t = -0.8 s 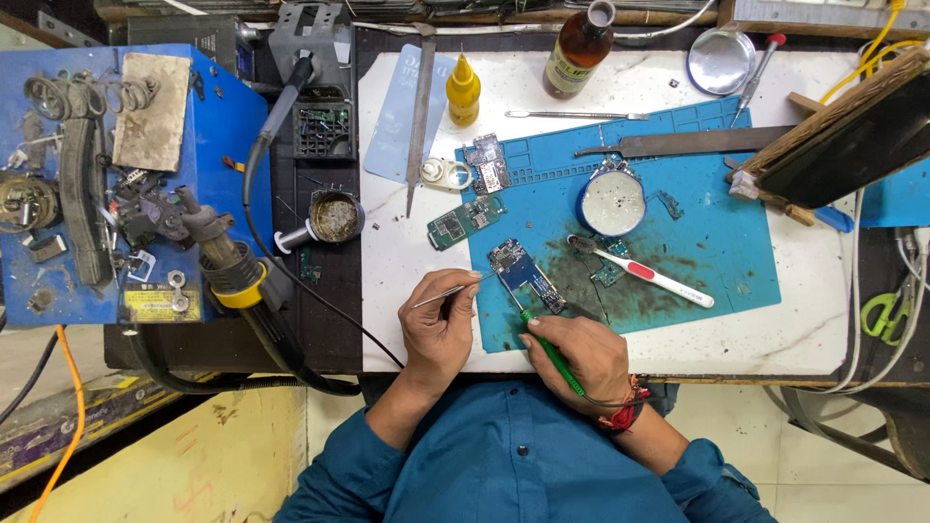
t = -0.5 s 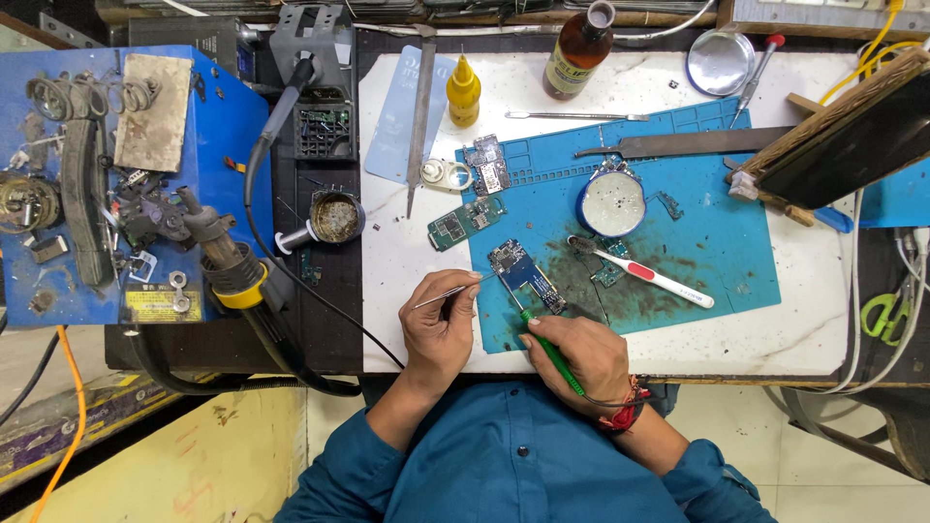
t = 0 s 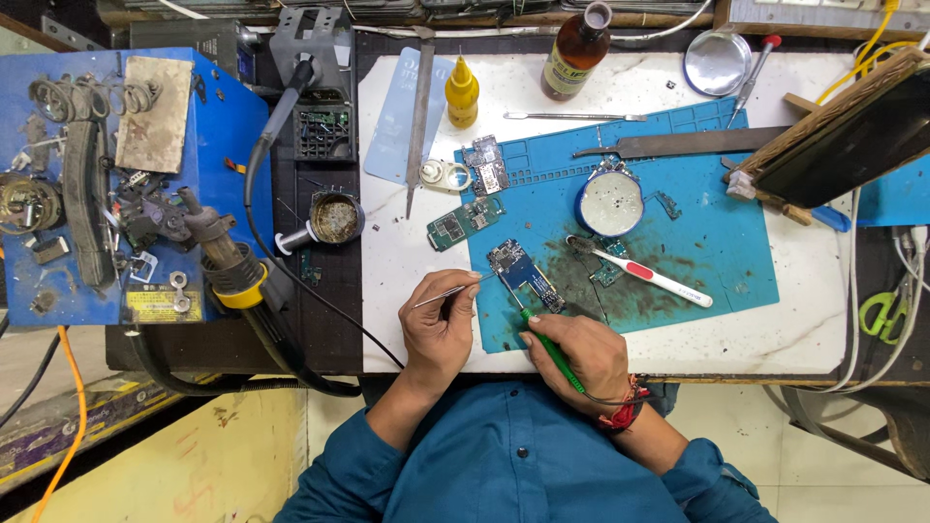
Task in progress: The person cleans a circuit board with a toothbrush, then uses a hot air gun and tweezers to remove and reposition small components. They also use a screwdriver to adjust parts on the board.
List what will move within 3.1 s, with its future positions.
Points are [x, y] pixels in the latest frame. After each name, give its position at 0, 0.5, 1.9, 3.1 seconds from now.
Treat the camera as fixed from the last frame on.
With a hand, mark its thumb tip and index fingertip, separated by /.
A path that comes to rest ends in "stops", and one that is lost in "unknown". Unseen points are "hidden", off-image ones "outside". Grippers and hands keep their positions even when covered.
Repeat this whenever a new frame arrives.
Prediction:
metal tweezers: [443, 295] [443, 297] [430, 293] [392, 298]
green-handled soldering iron: [549, 347] [550, 349] [569, 346] [511, 305]
left hand: [477, 286]/[475, 276] [476, 288]/[475, 278] [456, 290]/[456, 280] [418, 297]/[411, 281]
right hand: [528, 337]/[534, 321] [528, 338]/[534, 321] [541, 333]/[543, 311] [492, 307]/[491, 273]

